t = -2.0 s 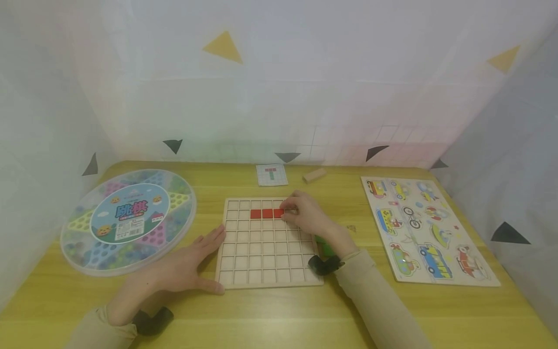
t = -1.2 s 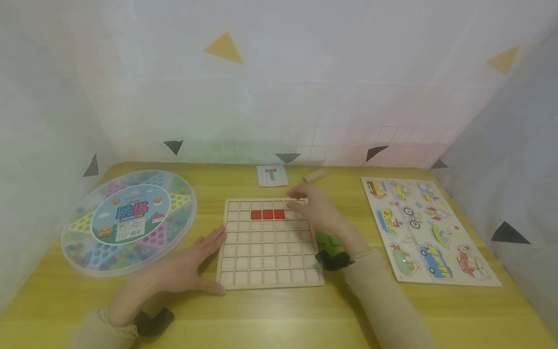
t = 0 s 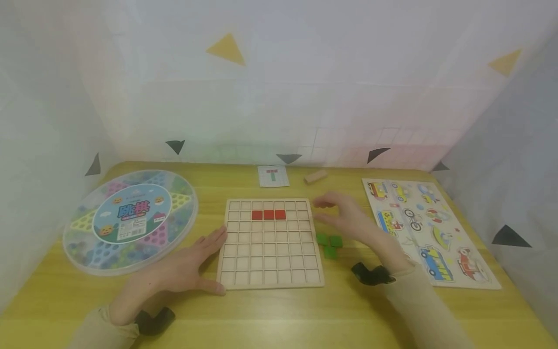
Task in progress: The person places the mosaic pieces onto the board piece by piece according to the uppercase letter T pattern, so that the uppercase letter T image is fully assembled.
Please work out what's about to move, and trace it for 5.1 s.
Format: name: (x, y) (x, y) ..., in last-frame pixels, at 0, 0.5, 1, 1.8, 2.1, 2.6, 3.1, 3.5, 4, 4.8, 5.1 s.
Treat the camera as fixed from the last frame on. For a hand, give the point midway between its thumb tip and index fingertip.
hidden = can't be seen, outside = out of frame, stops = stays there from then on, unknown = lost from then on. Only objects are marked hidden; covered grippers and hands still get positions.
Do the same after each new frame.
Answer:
green square mosaic tile: (323, 238) (323, 238) (323, 238) (322, 239) (323, 237) (324, 237) (324, 236) (324, 237) (324, 236) (320, 232) (311, 227)
right hand: (319, 211) (332, 220) (331, 231) (328, 241) (328, 240) (330, 240) (331, 240) (331, 240) (330, 239) (328, 234) (319, 228)

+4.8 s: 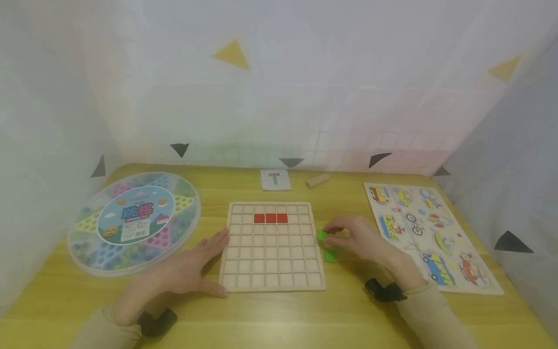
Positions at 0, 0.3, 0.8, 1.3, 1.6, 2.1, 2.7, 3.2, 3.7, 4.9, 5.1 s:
green square mosaic tile: (322, 236) (313, 230) (290, 224) (273, 219) (270, 220) (271, 226) stops
right hand: (329, 238) (321, 232) (298, 225) (281, 221) (277, 222) (278, 227) stops

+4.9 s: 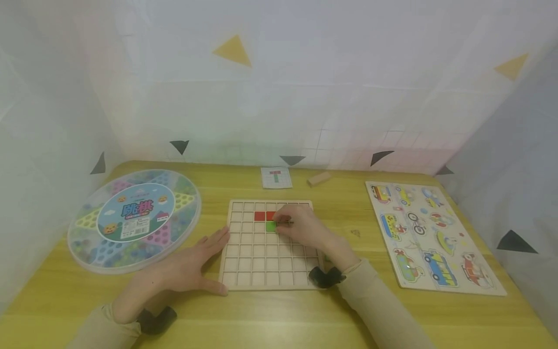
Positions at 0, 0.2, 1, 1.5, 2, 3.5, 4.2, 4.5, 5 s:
right hand: (279, 226) (280, 225) (305, 219) (335, 225) (351, 229) (347, 242) (347, 242) unknown

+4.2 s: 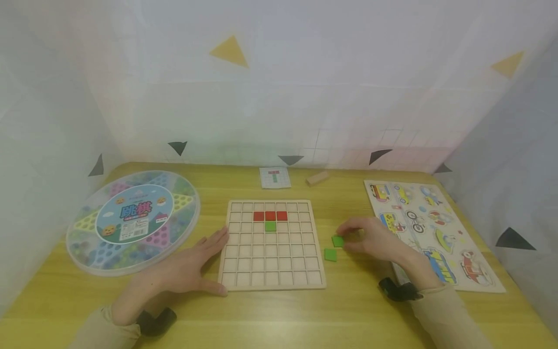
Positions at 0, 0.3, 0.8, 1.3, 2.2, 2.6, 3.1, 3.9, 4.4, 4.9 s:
green square mosaic tile: (338, 241) (338, 241) (337, 240) (337, 239) (323, 231) (307, 228) (288, 229) (275, 230) (270, 232) (271, 235)

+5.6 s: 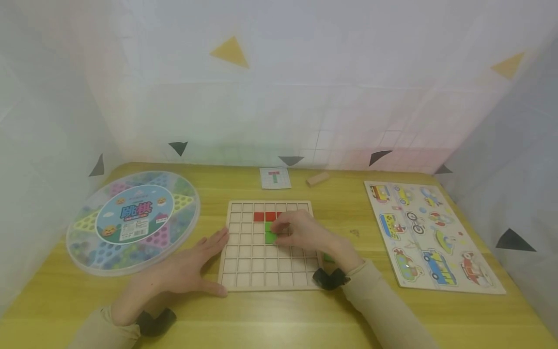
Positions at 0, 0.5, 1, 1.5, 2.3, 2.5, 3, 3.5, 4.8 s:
right hand: (278, 238) (278, 239) (277, 238) (278, 238) (279, 237) (283, 231) (301, 225) (333, 231) (336, 245)

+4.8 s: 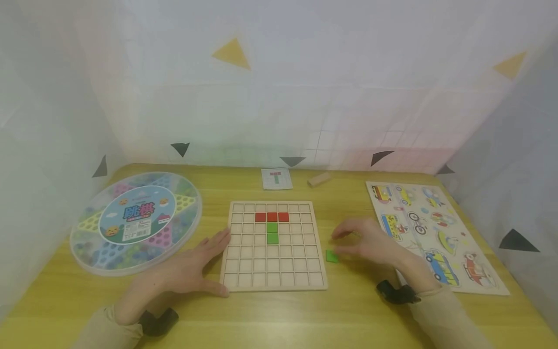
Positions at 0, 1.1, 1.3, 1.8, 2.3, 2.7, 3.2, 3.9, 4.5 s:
green square mosaic tile: (332, 256) (332, 253) (333, 252) (333, 251) (332, 249) (331, 247) (331, 245) (329, 239) (304, 232)
right hand: (338, 245) (339, 257) (339, 256) (339, 255) (339, 251) (338, 250) (338, 247) (337, 242) (312, 235)

